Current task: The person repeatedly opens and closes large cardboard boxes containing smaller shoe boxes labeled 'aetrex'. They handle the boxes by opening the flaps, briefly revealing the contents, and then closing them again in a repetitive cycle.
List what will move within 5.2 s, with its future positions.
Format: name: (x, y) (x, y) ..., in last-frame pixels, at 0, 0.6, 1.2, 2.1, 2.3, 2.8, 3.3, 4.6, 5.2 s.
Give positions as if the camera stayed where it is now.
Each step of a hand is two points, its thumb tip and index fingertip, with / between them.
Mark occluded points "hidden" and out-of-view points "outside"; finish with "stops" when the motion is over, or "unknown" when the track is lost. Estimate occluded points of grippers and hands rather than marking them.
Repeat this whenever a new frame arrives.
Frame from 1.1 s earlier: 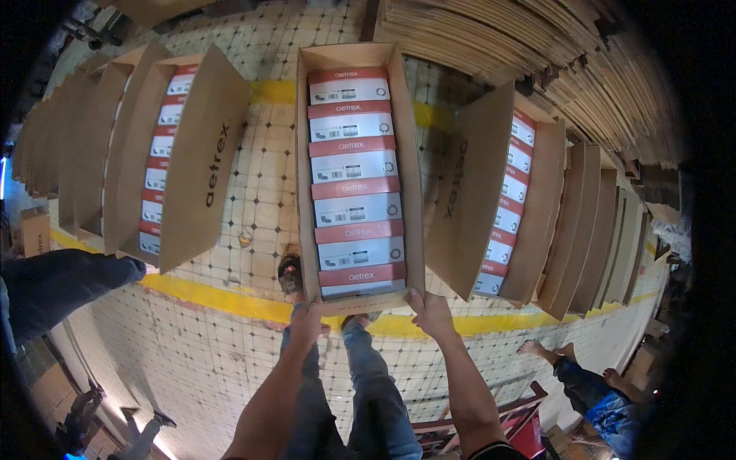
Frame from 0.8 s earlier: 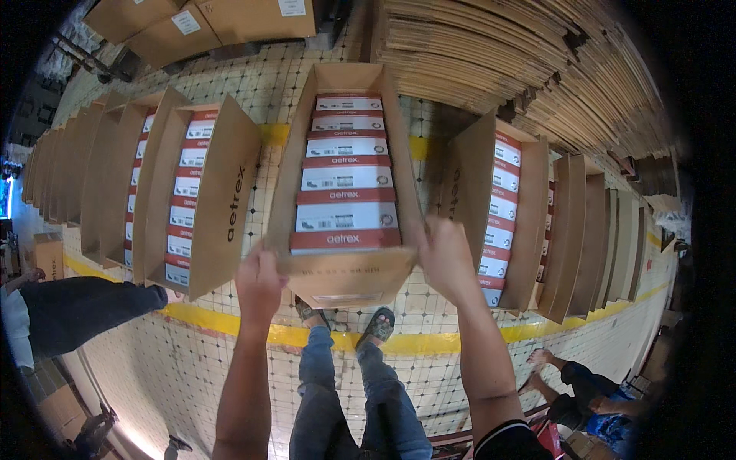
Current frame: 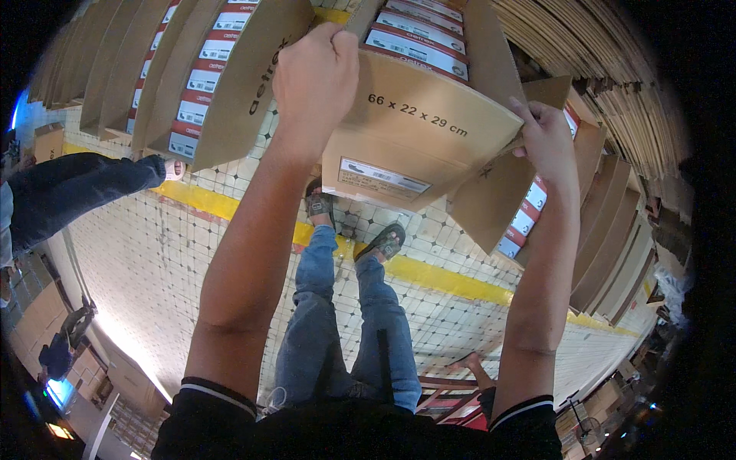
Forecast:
open aetrex carton of shoe boxes: (412, 86) (413, 84) (407, 113) (394, 148) (395, 147) (395, 145) (396, 143) (399, 128) (398, 128)
left hand: (338, 33)/(341, 33) (336, 35)/(339, 35) (329, 189)/(323, 169) (338, 240)/(330, 220) (337, 240)/(329, 220) (337, 241)/(329, 219) (338, 240)/(332, 218) (337, 246)/(330, 224) (339, 249)/(331, 225)
right hand: (511, 99)/(509, 120) (510, 97)/(508, 115) (454, 204)/(458, 219) (413, 248)/(421, 244) (415, 246)/(421, 242) (413, 249)/(419, 244) (415, 249)/(421, 243) (414, 252)/(420, 246) (412, 256)/(420, 247)

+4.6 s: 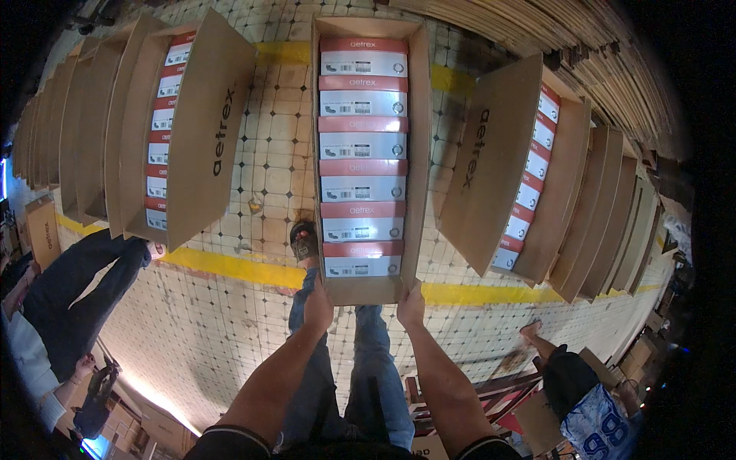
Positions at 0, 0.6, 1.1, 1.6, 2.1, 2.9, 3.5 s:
open aetrex carton of shoe boxes: (366, 159) (365, 158) (366, 155) (362, 154) (242, 112) (313, 138) (313, 138)
open aetrex carton of shoe boxes: (515, 172) (515, 172) (515, 172) (515, 172) (515, 172) (515, 172) (475, 188)
left hand: (327, 294)/(316, 273) (329, 296)/(316, 273) (327, 263)/(318, 250) (312, 179)/(304, 185) (171, 148)/(171, 156) (470, 249)/(453, 246) (432, 247)/(418, 246)
right hand: (405, 286)/(411, 277) (404, 289)/(412, 278) (411, 274)/(421, 270) (418, 194)/(423, 201) (260, 182)/(265, 178) (527, 282)/(538, 277) (496, 278)/(496, 276)

